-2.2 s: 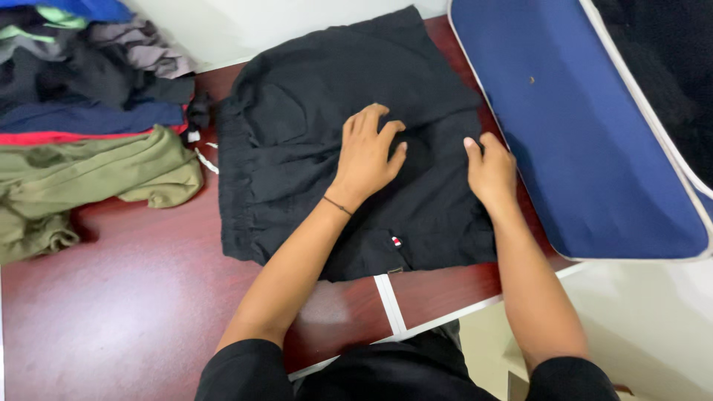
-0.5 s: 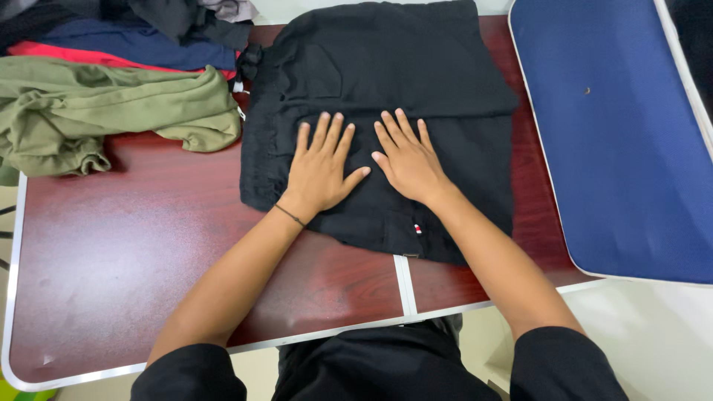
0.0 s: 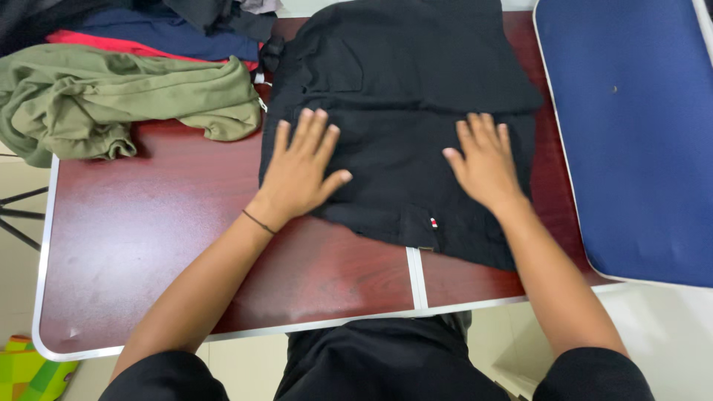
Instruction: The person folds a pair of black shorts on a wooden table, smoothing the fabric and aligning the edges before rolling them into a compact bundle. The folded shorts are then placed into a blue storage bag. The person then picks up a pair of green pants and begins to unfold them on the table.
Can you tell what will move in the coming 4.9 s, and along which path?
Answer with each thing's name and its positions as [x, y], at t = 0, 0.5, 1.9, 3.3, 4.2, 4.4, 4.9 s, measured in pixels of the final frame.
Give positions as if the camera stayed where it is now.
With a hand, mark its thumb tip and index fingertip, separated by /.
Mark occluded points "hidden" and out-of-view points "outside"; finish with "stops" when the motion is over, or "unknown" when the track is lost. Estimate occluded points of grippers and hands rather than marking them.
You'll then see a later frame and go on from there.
black shorts: [401, 120] [400, 125] [389, 136] [399, 179] [400, 188] [403, 186] [395, 183]
left hand: [347, 176]/[331, 127] [361, 221]/[354, 159] [365, 136]/[361, 134] [352, 179]/[359, 165] [310, 86]/[296, 77] [299, 95]/[296, 81] [333, 67]/[324, 55]
right hand: [445, 153]/[460, 122] [399, 229]/[404, 176] [437, 133]/[439, 123] [466, 169]/[466, 157] [357, 108]/[359, 78] [356, 108]/[357, 78] [379, 83]/[379, 60]

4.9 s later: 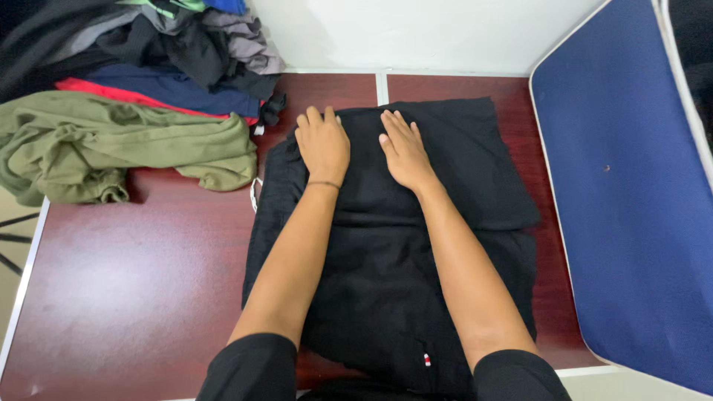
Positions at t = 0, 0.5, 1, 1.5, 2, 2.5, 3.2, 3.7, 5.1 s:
black shorts: [392, 234] [391, 233] [396, 221] [385, 228] [391, 227] [387, 225] [394, 228] [397, 229] [384, 246]
left hand: [337, 119]/[329, 107] [360, 125]/[357, 115] [368, 139]/[349, 113] [368, 144]/[348, 114] [368, 158]/[351, 125] [373, 171]/[355, 137] [393, 191]/[386, 158] [352, 186]/[337, 145] [383, 151]/[370, 122]
right hand: [381, 137]/[382, 114] [425, 121]/[428, 112] [441, 120]/[459, 93] [414, 127]/[424, 101] [449, 118]/[464, 91] [410, 171]/[427, 141] [424, 184]/[438, 156] [475, 179]/[498, 154] [399, 153]/[405, 126]

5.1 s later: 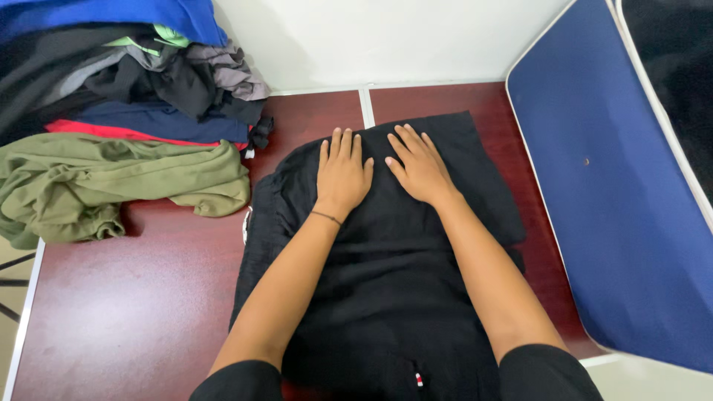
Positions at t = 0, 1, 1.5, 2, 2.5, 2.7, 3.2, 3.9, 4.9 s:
black shorts: [381, 254] [383, 247] [386, 249] [390, 199] [389, 202] [389, 196] [386, 195] [386, 199] [396, 194]
left hand: [372, 161]/[357, 134] [353, 185]/[336, 151] [346, 240]/[335, 195] [347, 169]/[338, 136] [373, 191]/[367, 170] [366, 198]/[365, 184] [357, 193]/[357, 184] [347, 188]/[349, 181] [393, 256]/[385, 214]
right hand: [388, 162]/[392, 135] [405, 160]/[414, 130] [411, 221]/[417, 183] [412, 164]/[416, 135] [410, 171]/[416, 162] [407, 193]/[411, 188] [417, 197]/[420, 190] [412, 195]/[411, 188] [403, 252]/[417, 219]

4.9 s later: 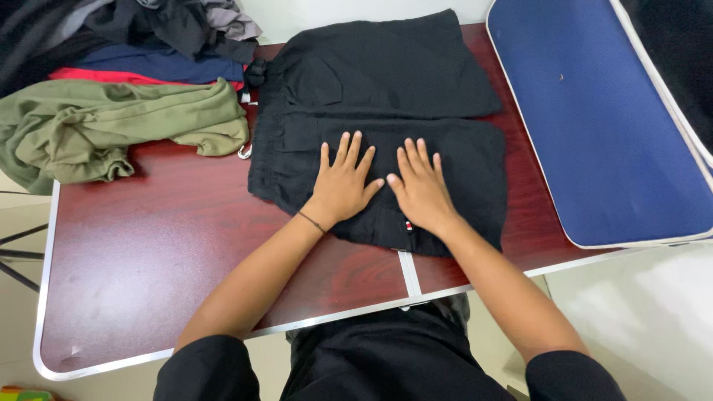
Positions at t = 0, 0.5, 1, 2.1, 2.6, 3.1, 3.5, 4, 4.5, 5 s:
black shorts: [381, 125] [381, 128] [376, 127] [381, 126] [385, 125] [380, 134] [377, 118] [372, 141] [385, 158] [364, 135]
left hand: [382, 183]/[372, 145] [302, 187]/[289, 141] [352, 178]/[341, 138] [311, 169]/[310, 133] [284, 211]/[291, 196] [278, 209]/[269, 202] [279, 127]/[277, 120] [280, 149]/[277, 153] [265, 139]/[264, 136] [268, 91]/[263, 87]
right hand: [391, 179]/[403, 149] [448, 181]/[469, 151] [381, 178]/[394, 144] [438, 169]/[446, 142] [438, 265]/[428, 219] [463, 227]/[457, 221] [461, 122]/[459, 110] [451, 156]/[448, 148] [489, 119]/[477, 113] [437, 79]/[430, 65]

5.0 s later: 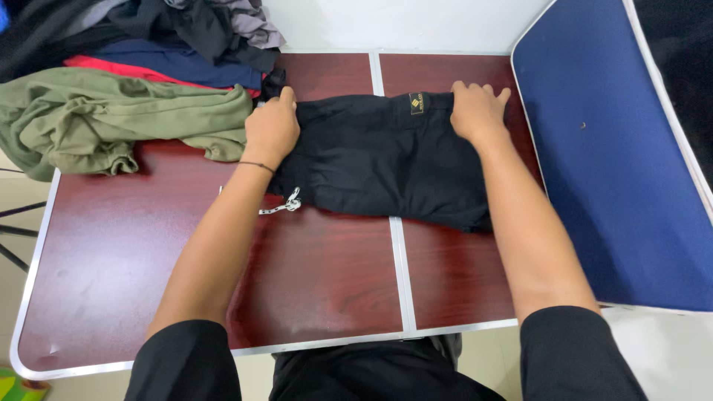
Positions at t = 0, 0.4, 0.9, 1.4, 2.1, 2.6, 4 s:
black shorts: [384, 158] [382, 166] [382, 164] [383, 163] [382, 138] [384, 136] [393, 126]
left hand: [293, 105]/[288, 100] [362, 123]/[361, 103] [331, 122]/[323, 100] [361, 141]/[362, 110] [364, 136]/[359, 104] [372, 163]/[372, 137] [473, 183]/[470, 164]
right hand: [464, 110]/[458, 95] [398, 121]/[399, 105] [434, 121]/[450, 97] [398, 141]/[413, 112] [399, 131]/[410, 103] [401, 170]/[411, 147] [506, 166]/[515, 166]

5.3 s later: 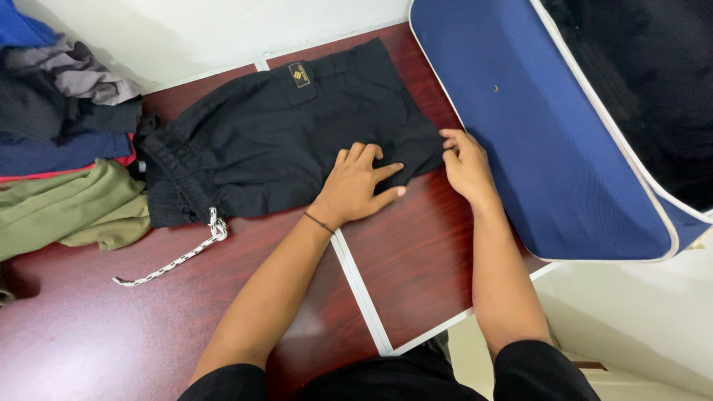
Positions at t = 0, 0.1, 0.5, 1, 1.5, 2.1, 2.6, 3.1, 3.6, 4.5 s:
black shorts: [301, 139] [301, 138] [296, 138] [291, 131] [284, 171] [300, 182] [298, 176] [293, 177] [288, 180] [294, 185]
left hand: [397, 189]/[399, 166] [396, 181]/[399, 166] [389, 181]/[375, 143] [308, 136]/[294, 111] [305, 195]/[284, 158] [383, 117]/[388, 95] [387, 116]/[388, 86] [328, 111]/[327, 69] [251, 161]/[234, 132] [207, 170]/[190, 134]
right hand: [443, 148]/[442, 130] [444, 136]/[443, 127] [439, 140]/[437, 129] [385, 154]/[391, 126] [388, 197]/[396, 158] [389, 168]/[404, 140] [405, 191]/[426, 158] [381, 168]/[393, 140] [292, 139]/[283, 109] [318, 136]/[321, 99]

